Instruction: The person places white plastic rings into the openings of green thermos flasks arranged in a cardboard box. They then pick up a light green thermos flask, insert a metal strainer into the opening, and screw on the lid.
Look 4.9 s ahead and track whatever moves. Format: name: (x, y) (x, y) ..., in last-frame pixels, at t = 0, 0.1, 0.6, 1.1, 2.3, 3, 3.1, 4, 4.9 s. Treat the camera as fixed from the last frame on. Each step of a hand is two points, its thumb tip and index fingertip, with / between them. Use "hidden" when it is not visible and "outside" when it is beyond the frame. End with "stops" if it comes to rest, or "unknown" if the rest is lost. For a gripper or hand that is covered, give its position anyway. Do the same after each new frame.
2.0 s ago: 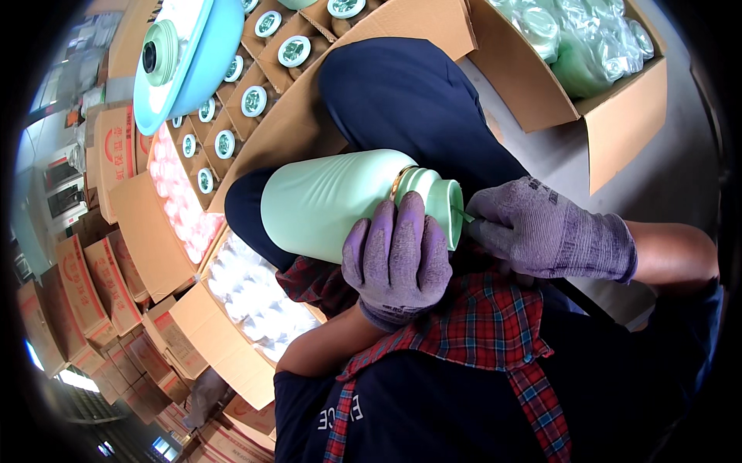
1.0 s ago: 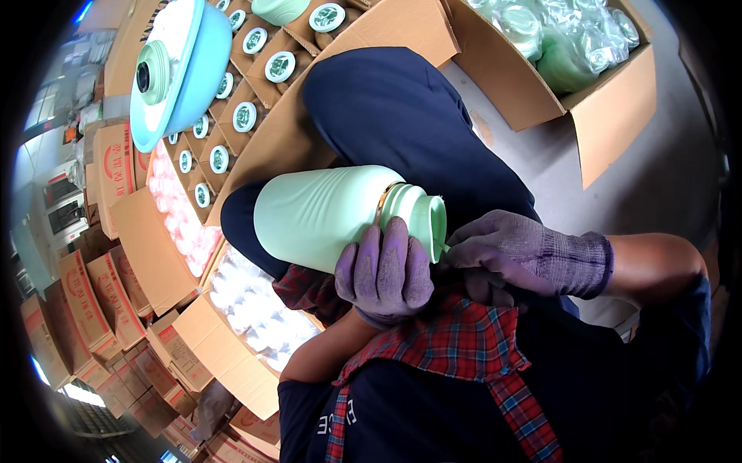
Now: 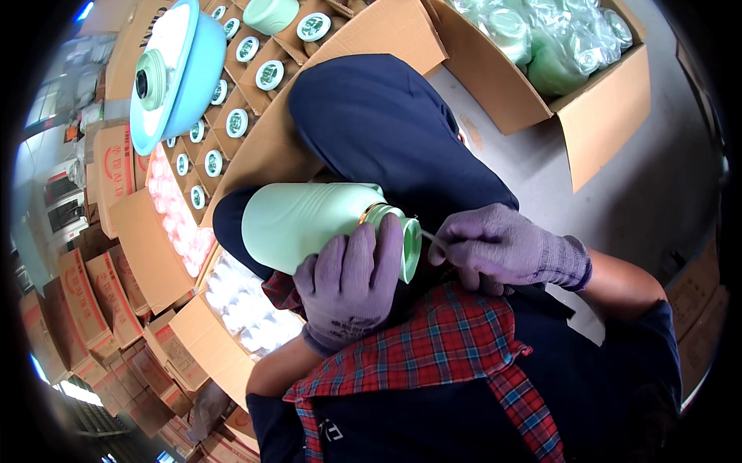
light green thermos flask shell: (325, 227) (321, 226) (310, 194) (313, 192) (304, 188) (283, 194) (271, 201) (263, 151) (301, 175)
thin black-handled knife: (438, 242) (430, 249) (416, 223) (419, 219) (414, 245) outside (123, 72) (152, 80) (152, 80)
left hand: (377, 248)/(379, 227) (382, 244)/(384, 221) (396, 226)/(360, 226) (373, 233)/(378, 228) (379, 219)/(335, 216) (343, 223)/(251, 224) (330, 240)/(231, 240) (315, 242)/(282, 222) (213, 191)/(213, 170)
right hand: (450, 254)/(445, 264) (443, 263)/(435, 264) (425, 236)/(434, 226) (425, 230)/(435, 227) (415, 291)/(396, 278) outside (127, 72)/(112, 67) (267, 185)/(289, 138) outside

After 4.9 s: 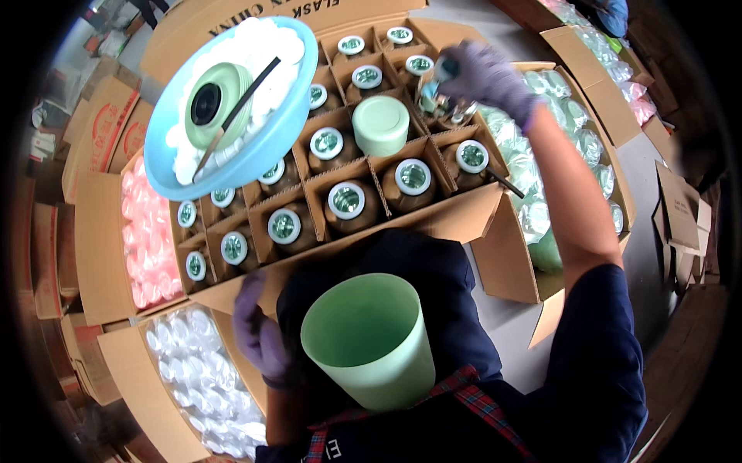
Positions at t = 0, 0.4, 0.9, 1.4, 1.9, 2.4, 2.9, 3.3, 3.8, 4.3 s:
light green thermos flask shell: (371, 341) (371, 341) (371, 341) (426, 370) (496, 374) (496, 374) (358, 387) (354, 352) (336, 364) (359, 381)
silver glass flask liner: (446, 100) (305, 202) (405, 206) (447, 323) (469, 396) (488, 398) (422, 373) (347, 335) (331, 343) (358, 344)
green base cap with black center: (216, 105) (216, 105) (216, 105) (216, 105) (216, 105) (216, 105) (216, 105) (216, 105) (115, 128) (337, 319)
left hand: (266, 320)/(258, 283) (360, 227)/(205, 138) (320, 377)/(274, 287) (385, 435)/(342, 374) (473, 453)/(471, 423) (481, 451)/(468, 437) (340, 393)/(301, 353) (372, 346)/(351, 313) (198, 273)/(141, 251) (337, 362)/(335, 315)
right hand: (446, 86)/(445, 60) (331, 261)/(279, 78) (486, 190)/(438, 158) (492, 344)/(466, 306) (492, 327)/(493, 299) (497, 322)/(501, 295) (354, 371)/(354, 348) (238, 59)/(260, 20) (147, 102)/(160, 35) (382, 309)/(364, 297)

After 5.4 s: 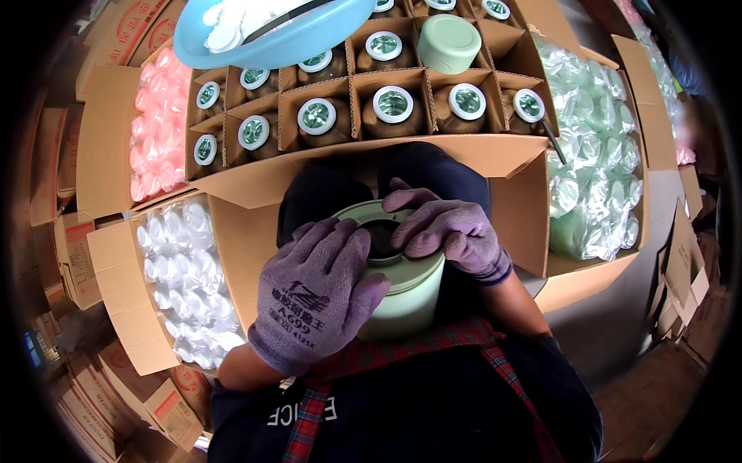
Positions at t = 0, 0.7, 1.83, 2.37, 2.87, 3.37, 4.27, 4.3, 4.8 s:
light green thermos flask shell: (400, 303) (390, 291) (382, 287) (389, 294) (393, 320) (403, 354) (396, 315) (398, 311) (383, 340)
green base cap with black center: (383, 245) (381, 244) (376, 234) (388, 233) (398, 245) (419, 386) (435, 310) (440, 306) (420, 342)
metal pliers: (553, 141) (553, 141) (553, 141) (553, 141) (553, 141) (553, 141) (546, 129) (551, 140) (452, 376)
left hand: (383, 282)/(364, 238) (349, 305)/(379, 232) (321, 214)/(334, 175) (340, 240)/(364, 183) (355, 269)/(366, 197) (444, 288)/(459, 288) (384, 252)/(394, 250) (394, 247)/(403, 245) (440, 279)/(435, 287)
right hand: (462, 258)/(414, 250) (445, 257)/(405, 237) (436, 350)/(407, 240) (424, 316)/(408, 188) (399, 263)/(384, 240) (440, 400)/(428, 387) (546, 125)/(555, 135) (548, 123)/(550, 138) (487, 387)/(480, 376)

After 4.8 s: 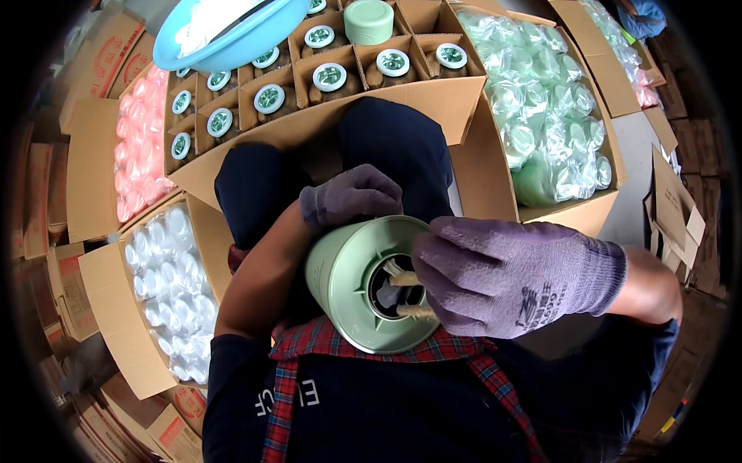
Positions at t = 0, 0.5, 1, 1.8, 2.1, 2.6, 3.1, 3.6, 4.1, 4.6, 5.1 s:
light green thermos flask shell: (345, 280) (353, 285) (351, 257) (332, 189) (342, 211) (356, 212) (356, 221) (357, 215) (366, 207) (350, 212) (319, 228)
green base cap with black center: (388, 285) (405, 275) (375, 206) hidden hidden hidden hidden hidden hidden hidden hidden
metal pliers: (417, 295) (416, 275) (631, 121) (481, 80) stops
white plastic stopper: hidden hidden hidden hidden hidden outside (346, 151) (370, 165) hidden hidden hidden
light green cup lid: (369, 22) (369, 22) (369, 22) (364, 14) (358, 11) (327, 5) (327, 5) outside (372, 154) (320, 152) (290, 146)
left hand: (392, 210)/(391, 224) (362, 224)/(360, 226) (301, 195)/(307, 205) (318, 245)/(284, 228) (302, 234)/(295, 236) (311, 228)/(298, 233) (312, 238)/(298, 240) (310, 231)/(296, 235) (329, 246)/(314, 239) (387, 264)/(360, 226) (194, 227)/(195, 217)
right hand: (460, 300)/(446, 284) (411, 284)/(421, 252) (546, 135)/(544, 113) (348, 32)/outside (365, 24)/outside outside (368, 199)/(350, 144) (341, 17)/outside (390, 184)/(352, 100) (301, 145)/(303, 126) (540, 187)/(567, 176)

